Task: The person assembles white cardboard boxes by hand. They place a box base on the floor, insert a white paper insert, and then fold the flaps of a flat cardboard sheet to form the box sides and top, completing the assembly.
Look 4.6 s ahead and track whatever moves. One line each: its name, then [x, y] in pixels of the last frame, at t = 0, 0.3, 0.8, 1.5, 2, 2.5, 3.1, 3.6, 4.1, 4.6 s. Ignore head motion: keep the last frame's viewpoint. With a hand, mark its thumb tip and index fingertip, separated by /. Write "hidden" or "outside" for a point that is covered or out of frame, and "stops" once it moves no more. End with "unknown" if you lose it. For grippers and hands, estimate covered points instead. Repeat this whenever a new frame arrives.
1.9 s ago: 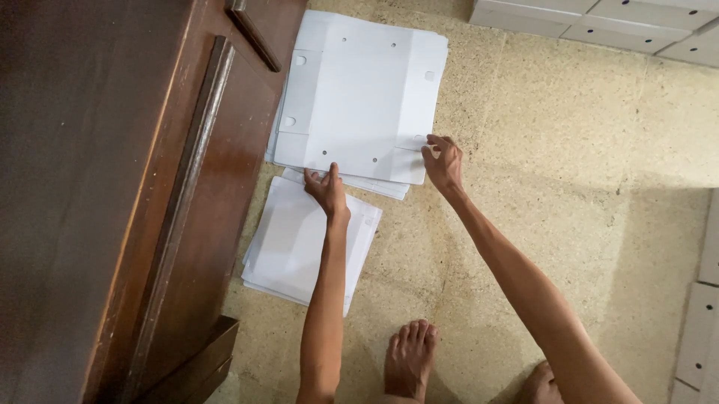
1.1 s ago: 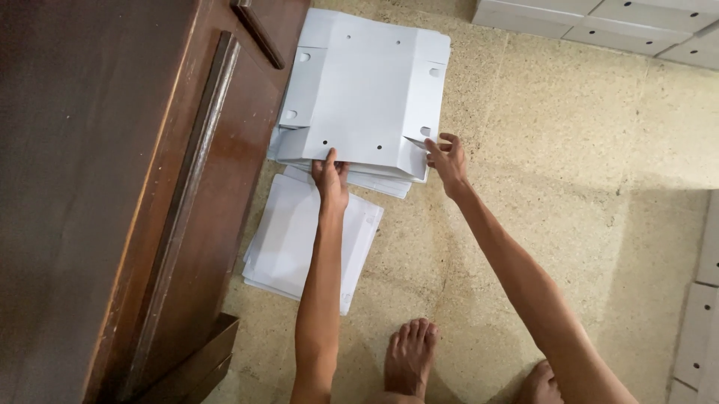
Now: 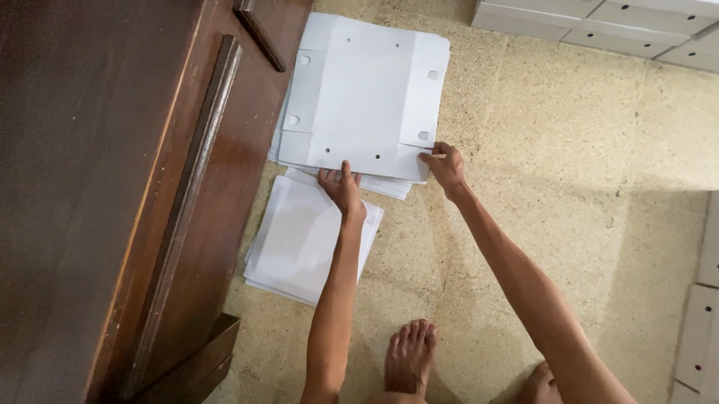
white die-cut cardboard box blank: [363, 99] [363, 98] [363, 95] [362, 90] [374, 69] [373, 44] [382, 61] [449, 101] [517, 187] [508, 237]
left hand: [347, 161]/[321, 171] [347, 161]/[322, 169] [345, 159]/[326, 167] [357, 141]/[352, 146] [388, 113]/[383, 114] [392, 60]/[394, 60] [411, 103]/[402, 93] [485, 150]/[474, 133] [524, 275]/[510, 257] [482, 349]/[472, 336]
right hand: [420, 155]/[428, 148] [419, 151]/[424, 145] [422, 152]/[434, 136] [427, 146]/[438, 137] [422, 166]/[435, 143] [430, 174]/[432, 148] [428, 171]/[433, 145] [461, 161]/[463, 144] [596, 169]/[589, 163] [568, 275]/[592, 256]

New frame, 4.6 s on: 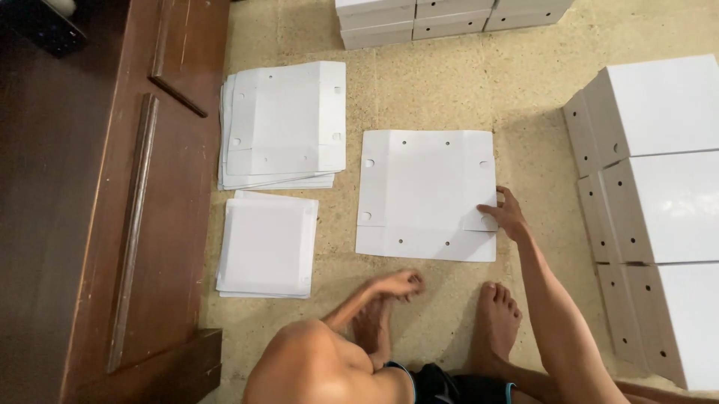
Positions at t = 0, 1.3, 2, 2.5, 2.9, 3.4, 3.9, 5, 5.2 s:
white die-cut cardboard box blank: [426, 193] [419, 197] [428, 202] [424, 205] stops
left hand: [425, 287]/[421, 283] [368, 205]/[349, 206] [378, 207]/[359, 208] [367, 184]/[360, 181] [372, 184]/[364, 178] [371, 180]/[368, 177] [378, 189]/[354, 168] [406, 208]/[385, 185] [406, 209]/[388, 186]
right hand: [478, 206]/[495, 187] [475, 199]/[478, 197] [482, 196]/[490, 197] [480, 200]/[487, 189] [479, 185]/[484, 178] [478, 183]/[483, 178] [473, 191]/[497, 166] [469, 207]/[488, 187] [458, 208]/[476, 186]

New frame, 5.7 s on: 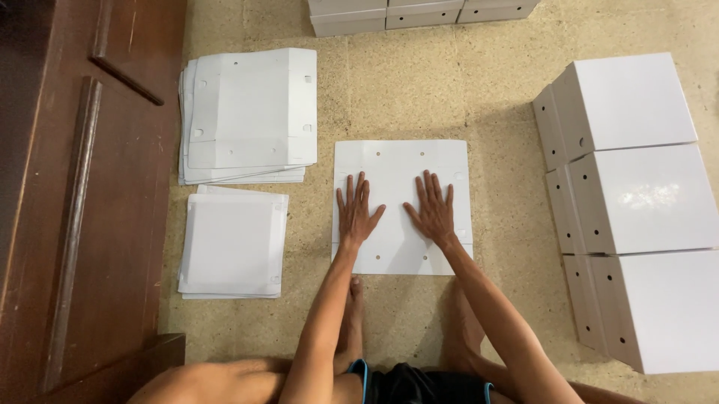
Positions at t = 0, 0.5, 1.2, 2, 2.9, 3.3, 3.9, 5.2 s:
white die-cut cardboard box blank: [401, 205] [404, 203] [402, 204] [403, 205] [410, 195] [414, 164] [427, 140] [402, 168]
left hand: [386, 206]/[369, 181] [390, 212]/[369, 159] [385, 210]/[355, 176] [360, 187]/[336, 180] [371, 157]/[368, 155] [374, 124]/[369, 119] [340, 164]/[341, 157] [402, 225]/[389, 213]
right hand: [403, 203]/[416, 177] [416, 167]/[435, 147] [425, 213]/[445, 189] [455, 193]/[471, 190] [468, 190]/[474, 192] [472, 175]/[469, 180] [518, 147]/[506, 120] [418, 224]/[418, 214]

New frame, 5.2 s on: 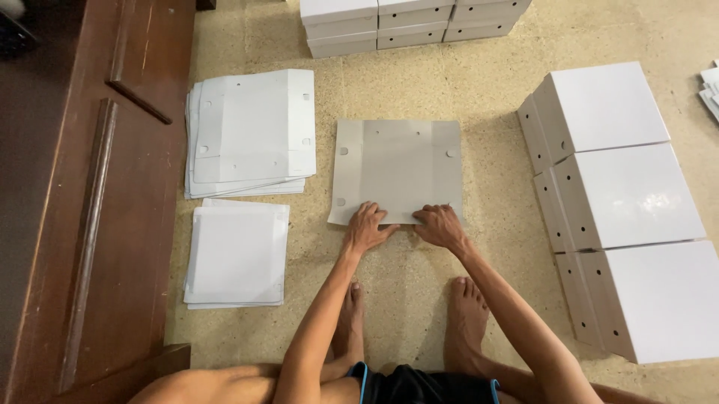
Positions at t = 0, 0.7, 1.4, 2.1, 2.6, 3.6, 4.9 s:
left hand: [398, 227]/[386, 217] [359, 227]/[354, 214] [388, 222]/[374, 208] [396, 224]/[396, 201] [391, 229]/[386, 205] [388, 240]/[386, 215] [384, 243]/[392, 217]
right hand: [414, 226]/[414, 217] [434, 222]/[438, 206] [421, 209]/[440, 202] [398, 223]/[396, 201] [403, 231]/[408, 206] [411, 234]/[416, 208] [398, 235]/[400, 211]

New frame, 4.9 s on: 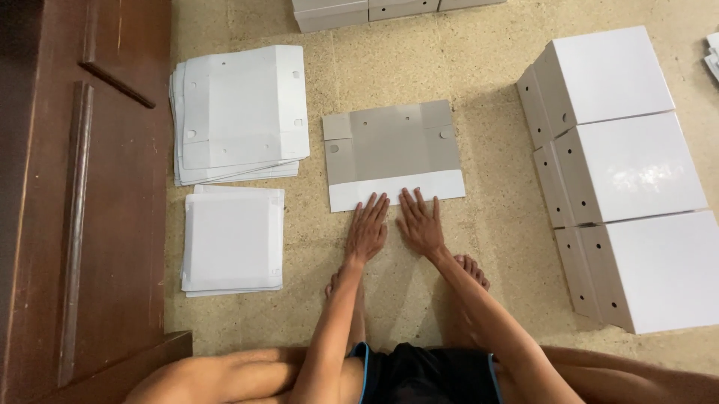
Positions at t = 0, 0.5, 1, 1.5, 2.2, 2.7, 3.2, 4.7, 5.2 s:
white die-cut cardboard box blank: [393, 158] [394, 157] [395, 159] [396, 157] [415, 159] [415, 184] [408, 174] stops
left hand: [383, 226]/[389, 199] [373, 220]/[363, 196] [393, 222]/[391, 197] [387, 211]/[385, 182] [383, 192]/[378, 179] [344, 197]/[359, 184] [325, 177]/[326, 171] [357, 231]/[355, 212] [359, 236]/[355, 212]
right hand: [396, 218]/[398, 194] [423, 208]/[436, 186] [402, 218]/[400, 195] [430, 203]/[430, 172] [434, 215]/[424, 209] [365, 257]/[364, 231] [367, 237]/[361, 226] [358, 249]/[356, 222] [356, 253]/[359, 225]

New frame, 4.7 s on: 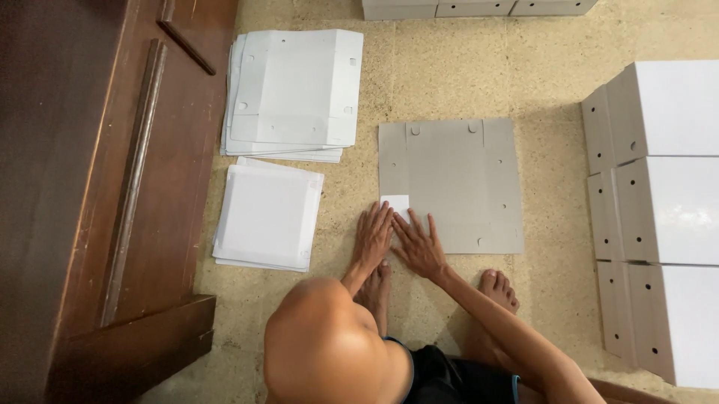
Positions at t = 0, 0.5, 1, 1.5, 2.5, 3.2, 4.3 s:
left hand: [391, 229]/[392, 210] [393, 235]/[392, 210] [394, 236]/[392, 210] [395, 237]/[392, 211] [389, 171]/[383, 136] [399, 161]/[398, 148] [393, 179]/[392, 155]
right hand: [390, 247]/[392, 220] [387, 251]/[394, 223] [391, 247]/[399, 222] [393, 236]/[397, 226] [415, 181]/[416, 153] [415, 147]/[408, 128] [396, 169]/[395, 148]

